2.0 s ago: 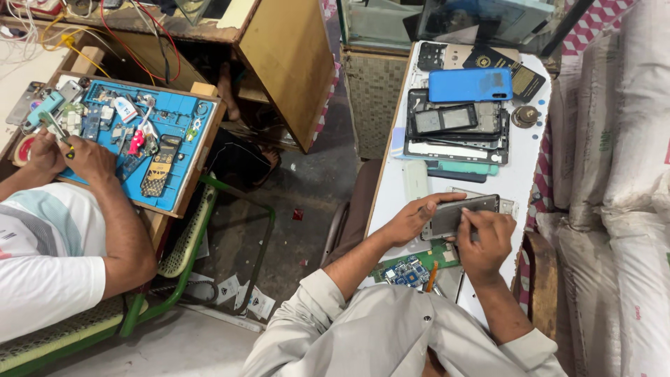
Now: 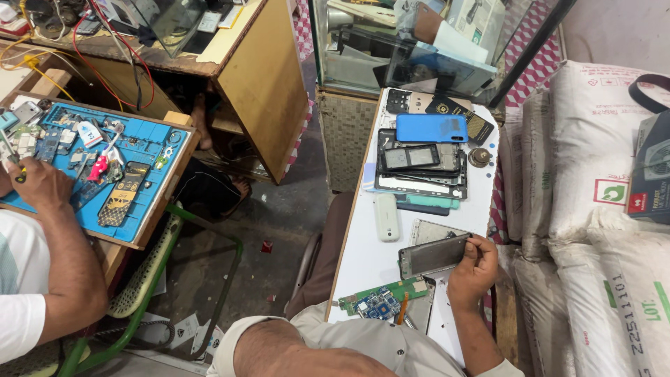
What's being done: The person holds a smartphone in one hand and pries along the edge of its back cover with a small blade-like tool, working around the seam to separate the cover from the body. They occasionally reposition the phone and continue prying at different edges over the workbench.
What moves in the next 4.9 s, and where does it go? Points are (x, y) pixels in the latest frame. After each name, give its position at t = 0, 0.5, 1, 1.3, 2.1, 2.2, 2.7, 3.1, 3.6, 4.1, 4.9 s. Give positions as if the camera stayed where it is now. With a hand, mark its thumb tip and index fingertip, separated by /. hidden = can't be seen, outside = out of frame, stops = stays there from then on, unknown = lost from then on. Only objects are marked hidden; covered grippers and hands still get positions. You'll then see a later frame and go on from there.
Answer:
left hand: outside outside outside outside (413, 374)/(423, 374) (410, 352)/(421, 365) (416, 336)/(409, 340) (407, 248)/(393, 234) (416, 252)/(409, 253) (412, 247)/(408, 251) (414, 244)/(408, 249)
right hand: (470, 241)/(470, 239) (469, 240)/(472, 238) (471, 238)/(474, 236) (471, 239)/(473, 237) (470, 238)/(473, 237) (470, 238)/(473, 238) (470, 240)/(473, 238) (467, 242)/(469, 241) (464, 242)/(466, 240) (462, 240)/(465, 238) (438, 245)/(439, 241)

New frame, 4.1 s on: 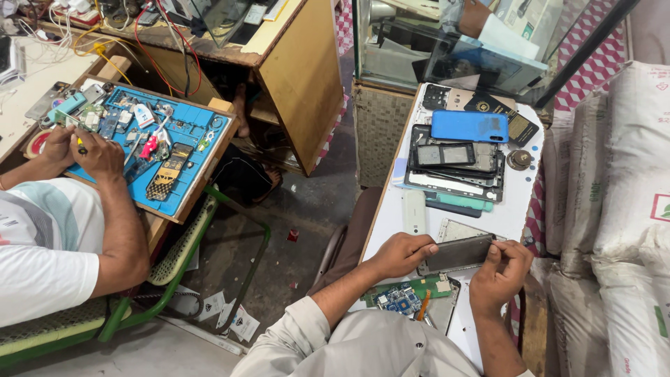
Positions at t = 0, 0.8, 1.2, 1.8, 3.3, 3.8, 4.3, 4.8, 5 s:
left hand: (437, 248)/(433, 252) (440, 245)/(433, 250) (444, 246)/(438, 251) (438, 241)/(432, 251) (424, 244)/(436, 237) (424, 248)/(436, 242) (422, 247)/(435, 244) stops
right hand: (492, 245)/(495, 244) (465, 249)/(467, 244) (463, 251)/(465, 247) (460, 253)/(460, 249) (445, 262)/(446, 259) (444, 263)/(446, 255) stops

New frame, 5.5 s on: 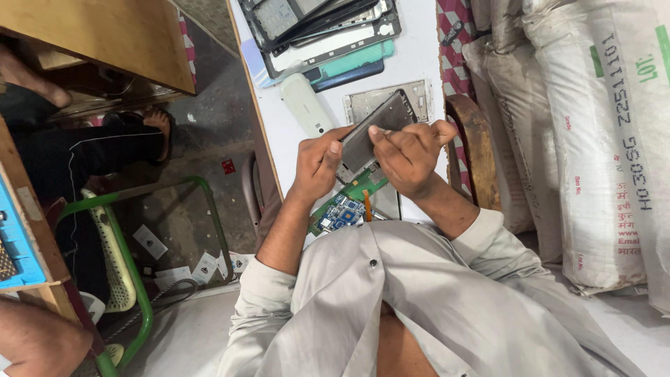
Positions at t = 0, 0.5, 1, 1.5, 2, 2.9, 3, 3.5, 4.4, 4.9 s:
dark gray smartphone: (373, 135) (371, 134) (372, 136) (386, 119) (388, 113) (387, 118) stops
left hand: (338, 141)/(356, 128) (338, 139)/(355, 128) (339, 139)/(356, 128) (360, 124)/(373, 112) (364, 113)/(377, 102) (363, 124)/(373, 111) stops
right hand: (375, 140)/(370, 130) (371, 143)/(368, 131) (374, 140)/(371, 129) (391, 122)/(384, 117) (392, 114)/(384, 111) (382, 121)/(379, 120) (388, 116)/(383, 114) (387, 118)/(383, 114) (391, 109)/(389, 110) (390, 108)/(388, 106)

